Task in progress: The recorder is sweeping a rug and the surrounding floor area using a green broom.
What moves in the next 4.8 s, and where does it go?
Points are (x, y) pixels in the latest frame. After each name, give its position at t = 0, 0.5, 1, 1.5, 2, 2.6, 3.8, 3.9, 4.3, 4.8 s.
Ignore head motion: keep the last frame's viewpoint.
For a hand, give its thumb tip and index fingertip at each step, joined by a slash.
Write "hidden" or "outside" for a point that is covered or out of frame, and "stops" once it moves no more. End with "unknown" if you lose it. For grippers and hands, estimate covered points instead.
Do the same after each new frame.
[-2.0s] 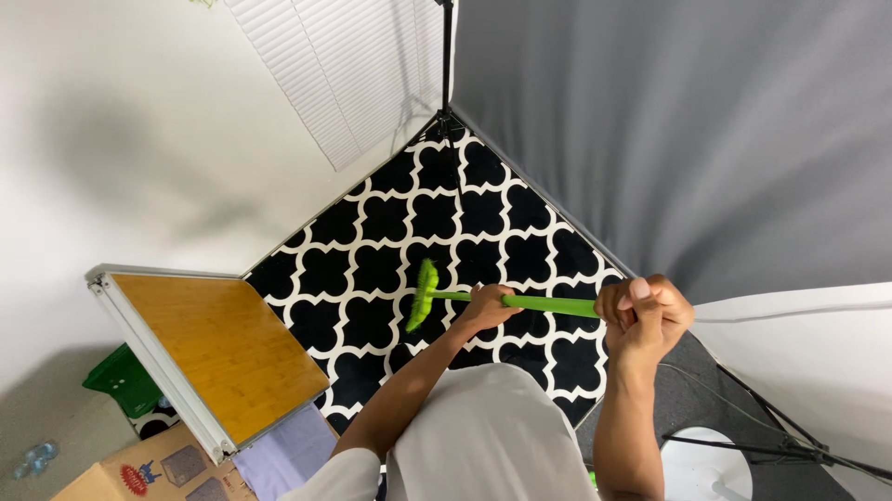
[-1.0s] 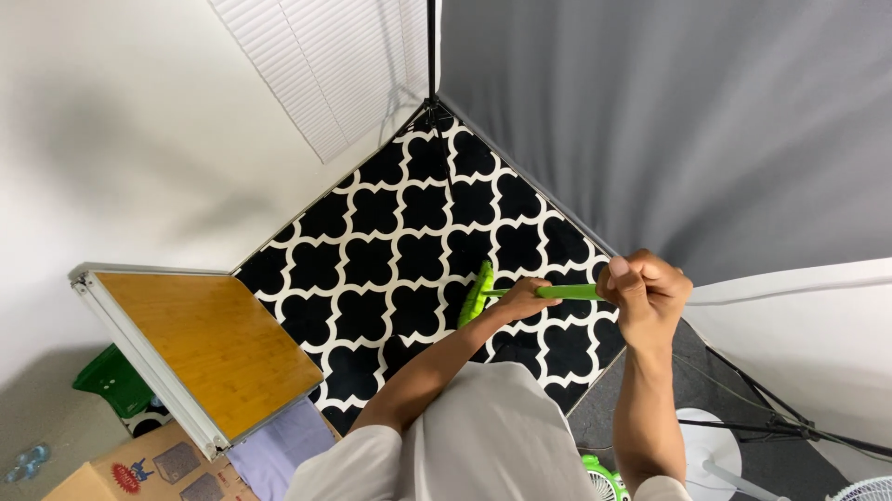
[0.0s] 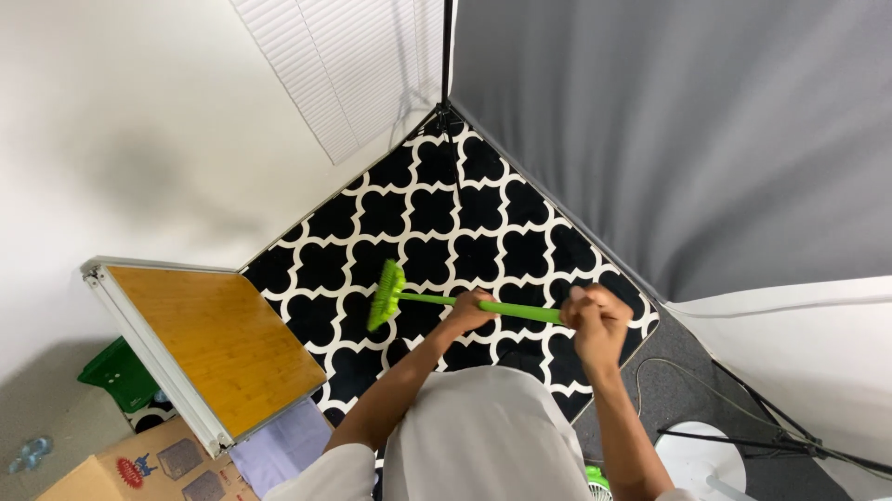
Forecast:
green broom: (485, 306) (514, 305) (469, 303) (568, 310) (448, 269) (566, 287) (534, 296) (536, 299) (477, 299) (510, 306)
left hand: (499, 314)/(497, 307) (525, 316)/(510, 318) (475, 308)/(463, 311) (573, 319)/(557, 315) (463, 270)/(455, 270) (564, 255)/(555, 295) (517, 258)/(525, 294) (522, 257)/(529, 294) (462, 259)/(470, 293) (492, 264)/(506, 296)
right hand: (578, 290)/(576, 316) (634, 290)/(622, 318) (557, 294)/(548, 313) (701, 323)/(679, 340) (517, 254)/(511, 274) (646, 249)/(638, 277) (591, 262)/(599, 293) (583, 271)/(597, 299) (549, 283)/(558, 300) (550, 285)/(572, 310)

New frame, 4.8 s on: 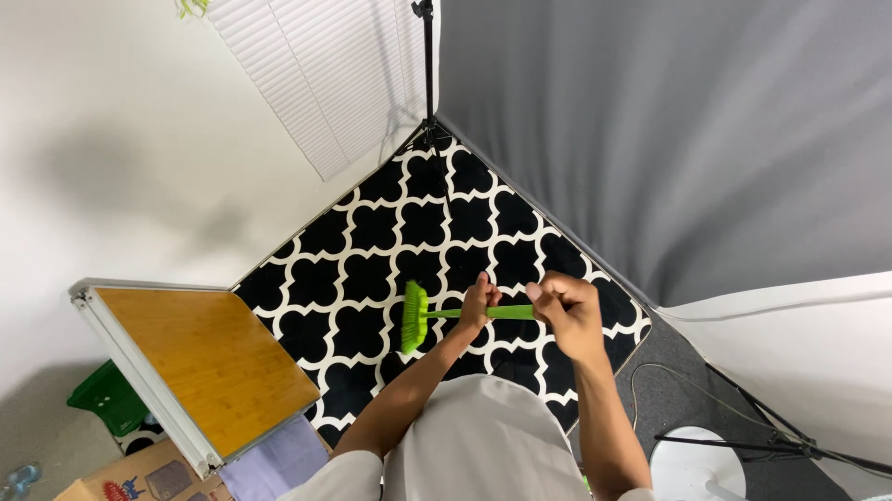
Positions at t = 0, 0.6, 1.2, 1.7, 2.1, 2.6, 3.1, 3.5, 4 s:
green broom: (495, 312) (460, 307) (485, 309) (507, 311) (447, 305) (518, 307) (442, 281) (484, 290) (505, 289)
left hand: (480, 271)/(495, 303) (451, 268)/(455, 299) (475, 270)/(484, 298) (501, 272)/(500, 302) (444, 274)/(442, 299) (519, 272)/(520, 304) (441, 247)/(441, 276) (483, 257)/(485, 287) (501, 252)/(504, 283)
right hand: (528, 290)/(550, 315) (528, 282)/(537, 310) (532, 281)/(542, 313) (624, 290)/(617, 319) (518, 275)/(517, 300) (592, 278)/(590, 309) (532, 263)/(529, 291) (548, 264)/(551, 293) (588, 284)/(573, 298)

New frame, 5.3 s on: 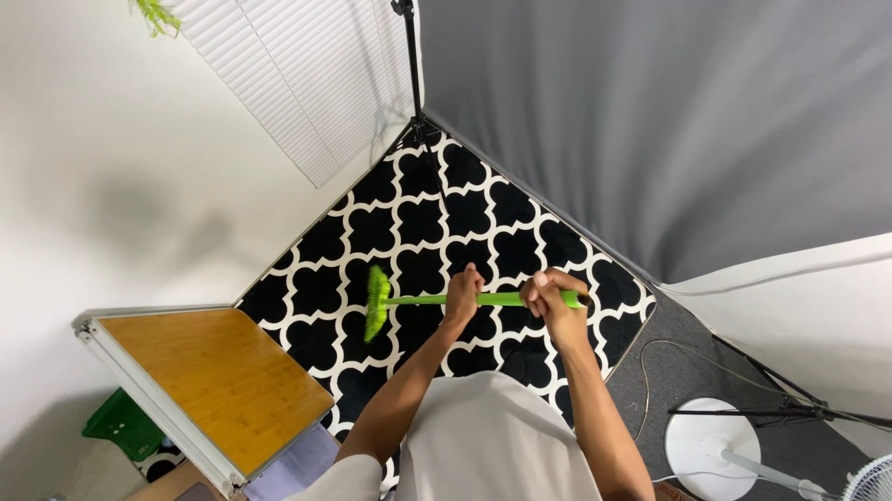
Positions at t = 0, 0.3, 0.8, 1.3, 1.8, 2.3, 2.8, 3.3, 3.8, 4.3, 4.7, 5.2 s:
green broom: (484, 299) (473, 302) (529, 289) (437, 255) (526, 268) (496, 243) (578, 283) (590, 274) (565, 225) (604, 260) (550, 287) (563, 306)
left hand: (470, 262)/(477, 291) (462, 272)/(470, 296) (520, 249)/(529, 279) (435, 228)/(436, 243) (529, 249)/(540, 275) (490, 226)/(499, 232) (566, 279)/(568, 281) (591, 280)/(583, 277) (588, 266)/(584, 259) (638, 292)/(633, 285) (555, 291)/(546, 287) (580, 309)/(572, 309)
right hand: (535, 273)/(531, 297) (510, 276)/(513, 301) (555, 263)/(546, 272) (476, 249)/(468, 244) (576, 246)/(563, 239) (555, 249)/(544, 245) (646, 283)/(628, 270) (650, 289)/(639, 284) (589, 273)/(584, 273) (652, 305)/(637, 301) (599, 310)/(589, 311) (576, 295)/(571, 303)

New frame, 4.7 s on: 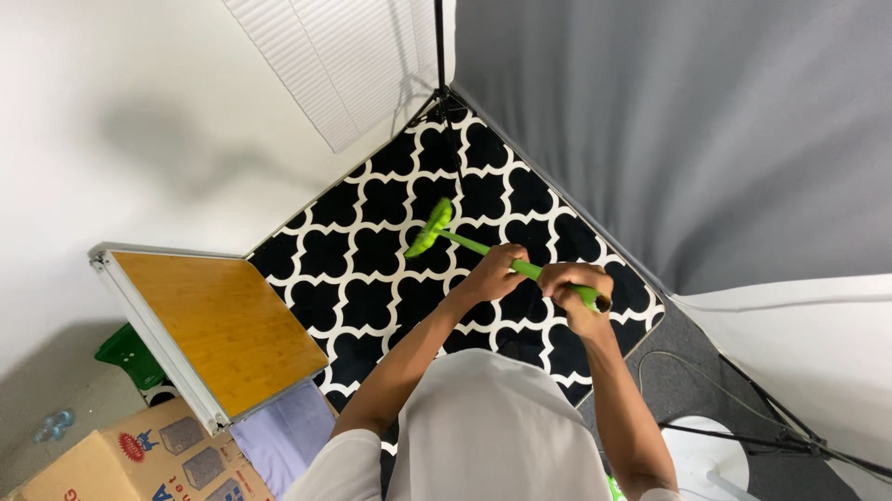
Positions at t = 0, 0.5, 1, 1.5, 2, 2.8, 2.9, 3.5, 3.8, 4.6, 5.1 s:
green broom: (520, 266) (531, 287) (487, 289) (523, 289) (446, 276) (474, 290) (459, 287) (396, 304) (459, 291) (419, 265) (468, 294)
left hand: (529, 273)/(520, 267) (554, 295)/(546, 294) (491, 302)/(516, 280) (544, 291)/(532, 293) (470, 274)/(456, 280) (443, 247)/(435, 275) (434, 253)/(424, 283) (459, 353)/(446, 351) (386, 236)/(419, 271) (453, 293)/(439, 297) (437, 254)/(426, 285)
right hand: (559, 293)/(548, 292) (535, 272)/(529, 280) (478, 290)/(470, 289) (554, 292)/(536, 294) (476, 280)/(465, 273) (467, 283)/(471, 283) (450, 287)/(453, 281) (391, 302)/(398, 291) (468, 285)/(460, 284) (455, 267)/(459, 278) (468, 267)/(448, 287)

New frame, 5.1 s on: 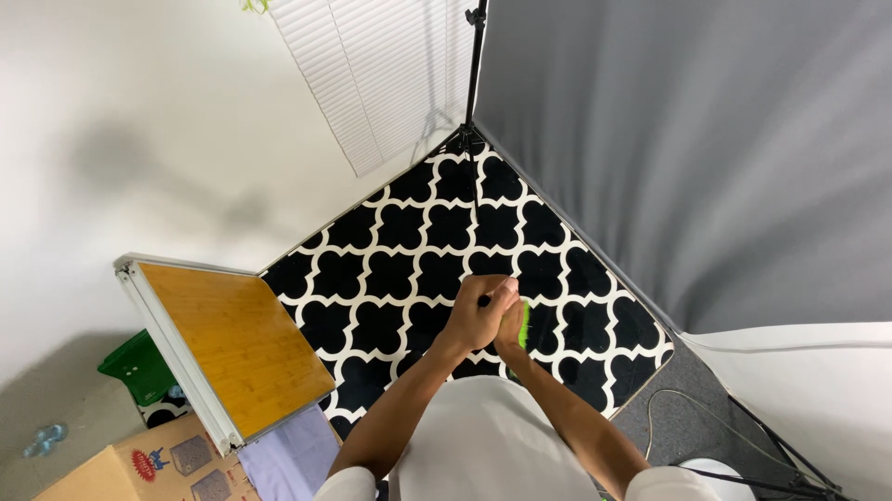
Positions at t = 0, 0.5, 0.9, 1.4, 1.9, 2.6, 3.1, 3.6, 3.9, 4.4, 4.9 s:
green broom: (521, 320) (473, 310) (570, 291) (477, 300) (523, 258) (469, 254) (536, 322) (484, 307) (497, 300) (550, 320) (506, 316)
left hand: (514, 282)/(497, 310) (594, 365)/(564, 368) (546, 289)/(532, 307) (577, 299)/(550, 319) (548, 295)/(535, 309) (525, 262)/(512, 285) (554, 283)/(526, 304) (585, 317)/(551, 333) (594, 338)/(561, 349) (562, 284)/(550, 308) (619, 369)/(586, 364)
right hand: (511, 292)/(489, 310) (486, 271)/(451, 294) (534, 273)/(530, 277) (479, 269)/(457, 289) (521, 255)/(514, 268) (523, 254)/(500, 273) (528, 285)/(522, 299) (521, 298)/(523, 296) (526, 301)/(532, 303) (560, 294)/(537, 300) (521, 279)/(483, 302)

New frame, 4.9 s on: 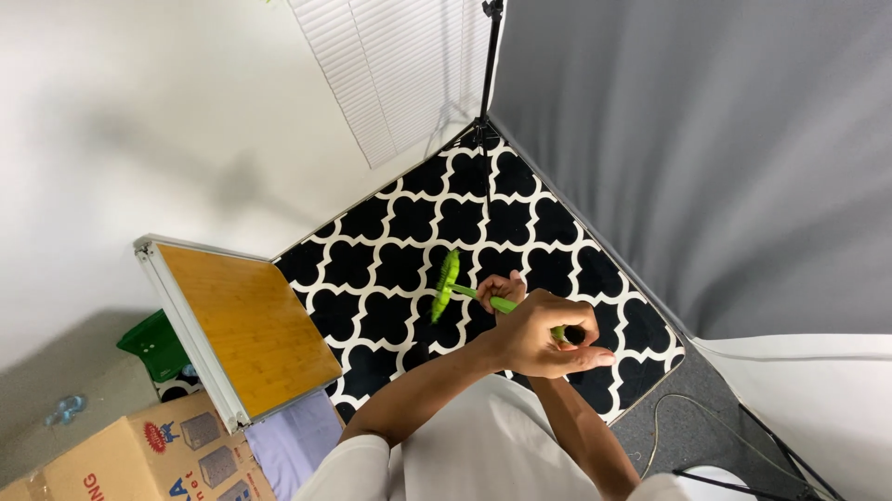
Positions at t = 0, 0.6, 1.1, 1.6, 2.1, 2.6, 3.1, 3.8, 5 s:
green broom: (502, 305) (533, 309) (476, 300) (532, 291) (479, 311) (490, 263) (414, 219) (603, 292) (466, 268)
left hand: (606, 354)/(574, 349) (545, 267)/(525, 293) (588, 331)/(548, 334) (533, 256)/(513, 280) (504, 251)/(480, 269) (489, 214)/(471, 238) (427, 211)/(410, 235) (585, 270)/(571, 285) (486, 195)/(471, 215)
right hand: (521, 271)/(482, 293) (512, 309)/(514, 300) (445, 284)/(451, 296) (515, 295)/(517, 295) (463, 281)/(477, 282) (482, 274)/(486, 276) (425, 255)/(429, 259) (549, 291)/(556, 294) (479, 232)/(483, 235)

